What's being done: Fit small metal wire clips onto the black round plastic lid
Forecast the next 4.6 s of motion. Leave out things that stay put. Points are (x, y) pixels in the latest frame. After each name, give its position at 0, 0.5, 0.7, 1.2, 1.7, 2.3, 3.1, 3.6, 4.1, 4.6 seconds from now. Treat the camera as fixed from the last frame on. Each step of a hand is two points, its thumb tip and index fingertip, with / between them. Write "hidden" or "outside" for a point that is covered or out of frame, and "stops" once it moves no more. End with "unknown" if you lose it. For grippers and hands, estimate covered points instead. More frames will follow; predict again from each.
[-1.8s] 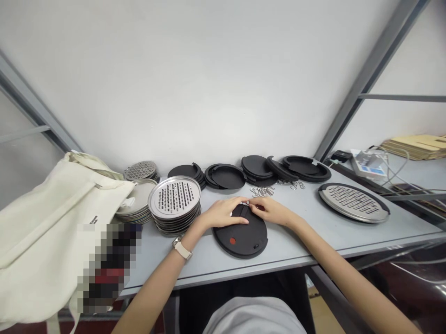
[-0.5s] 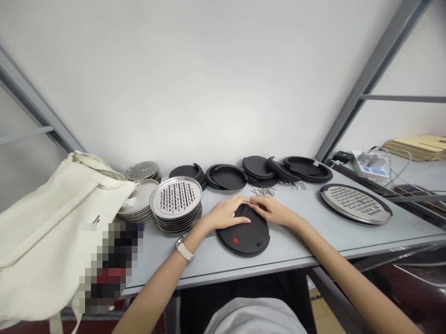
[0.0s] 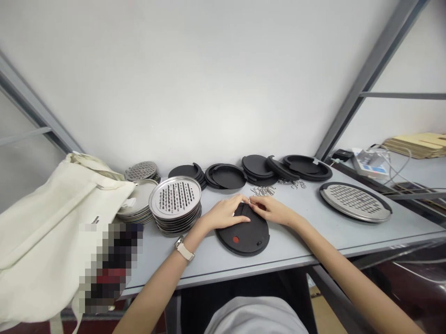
right hand: (252, 206)/(257, 211) (251, 205)/(252, 211) (251, 205)/(251, 211) (250, 204)/(249, 210) (251, 203)/(250, 210) (250, 203)/(246, 208) (250, 203)/(255, 211) (250, 204)/(257, 212) (250, 202)/(256, 211) (250, 202)/(250, 211)

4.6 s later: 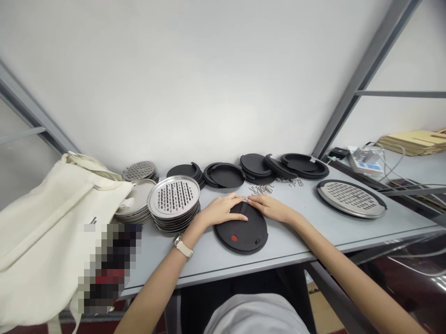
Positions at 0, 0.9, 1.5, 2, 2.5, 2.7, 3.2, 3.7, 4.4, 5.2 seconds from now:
small metal wire ring clip: (246, 199) (245, 200) (246, 201) (245, 201) (246, 200) (247, 200) (250, 198) (253, 198) (249, 200) (251, 208)
left hand: (249, 219)/(249, 199) (249, 220)/(249, 200) (249, 219)/(248, 201) (248, 219)/(248, 201) (249, 218)/(250, 201) (249, 219)/(251, 202) (250, 218)/(249, 198) (250, 218)/(248, 200) (250, 208)/(245, 206) (250, 210)/(248, 210)
right hand: (248, 200)/(248, 209) (248, 202)/(254, 212) (248, 202)/(254, 212) (248, 202)/(256, 211) (249, 201)/(259, 209) (249, 201)/(260, 208) (254, 197)/(262, 203) (259, 198)/(268, 199) (251, 201)/(255, 203) unknown

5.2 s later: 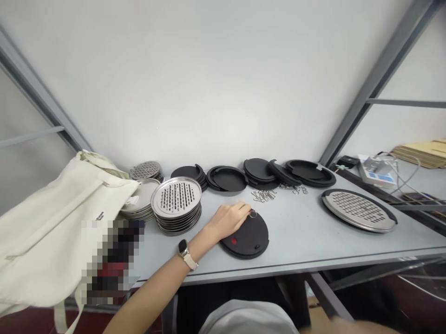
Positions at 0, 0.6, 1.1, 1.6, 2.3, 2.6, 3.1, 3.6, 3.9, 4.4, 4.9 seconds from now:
small metal wire ring clip: (252, 213) (257, 227) (258, 226) (259, 226) (253, 224) (252, 223) (252, 224) (256, 216) (250, 205) (250, 205) (254, 208)
left hand: (250, 214)/(249, 215) (253, 226)/(257, 227) (252, 221)/(255, 222) (248, 221)/(253, 220) (244, 221)/(249, 220) (245, 221)/(250, 220) (246, 222)/(251, 221) (249, 212)/(248, 214) (245, 204)/(246, 205) (247, 205)/(247, 205) (249, 207)/(252, 205)

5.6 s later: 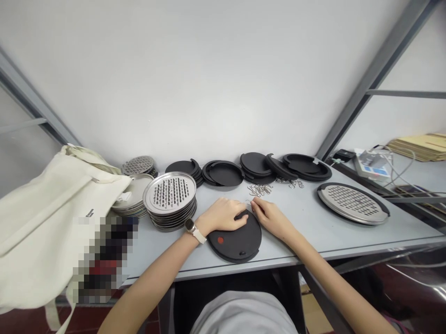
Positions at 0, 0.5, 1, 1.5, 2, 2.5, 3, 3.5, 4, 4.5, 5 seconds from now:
right hand: (253, 203)/(256, 212) (251, 206)/(255, 218) (252, 212)/(256, 221) stops

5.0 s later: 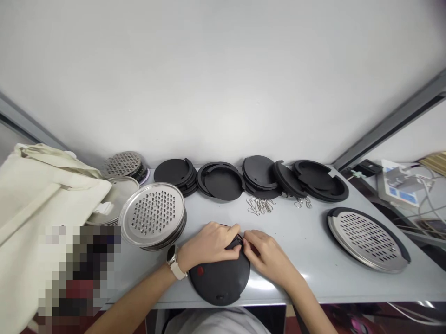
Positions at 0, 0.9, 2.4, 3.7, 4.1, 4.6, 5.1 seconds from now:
left hand: (238, 245)/(233, 240) (238, 249)/(233, 240) (239, 249)/(232, 241) (239, 253)/(232, 245) (238, 250)/(235, 245) (239, 248)/(244, 231) (241, 244)/(239, 240)
right hand: (246, 242)/(250, 252) (245, 242)/(249, 253) (245, 243)/(250, 253) (244, 243)/(250, 255) (250, 238)/(256, 250) (251, 236)/(255, 245) (245, 242)/(246, 250)

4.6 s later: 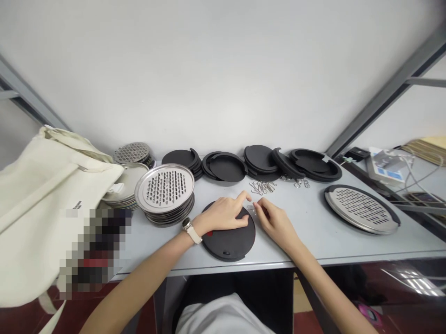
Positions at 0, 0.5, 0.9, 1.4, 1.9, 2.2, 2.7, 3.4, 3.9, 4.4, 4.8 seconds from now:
black round lid with red dot: (228, 232) (229, 233) (229, 233) (228, 233) (227, 233) (228, 233) (235, 240) (240, 236) (238, 228) stops
small metal wire ring clip: (252, 207) (249, 208) (249, 209) (248, 208) (248, 211) (248, 212) (251, 213) (259, 206) (241, 192) (239, 192) (238, 195)
left hand: (246, 217)/(249, 203) (247, 213)/(245, 211) (248, 216)/(245, 212) (251, 225)/(254, 205) (233, 223)/(247, 208) (232, 221)/(247, 209) (243, 226)/(251, 212) (255, 228)/(250, 207) (248, 216)/(235, 203) (246, 216)/(242, 192) (245, 216)/(241, 195)
right hand: (256, 206)/(260, 215) (251, 212)/(253, 220) (252, 212)/(253, 221) (251, 212)/(252, 221) (251, 212)/(256, 222) (251, 212)/(256, 223) (253, 210)/(259, 223) (261, 206)/(268, 219) (242, 190)/(252, 200) (241, 192)/(250, 202) (241, 193)/(248, 203)

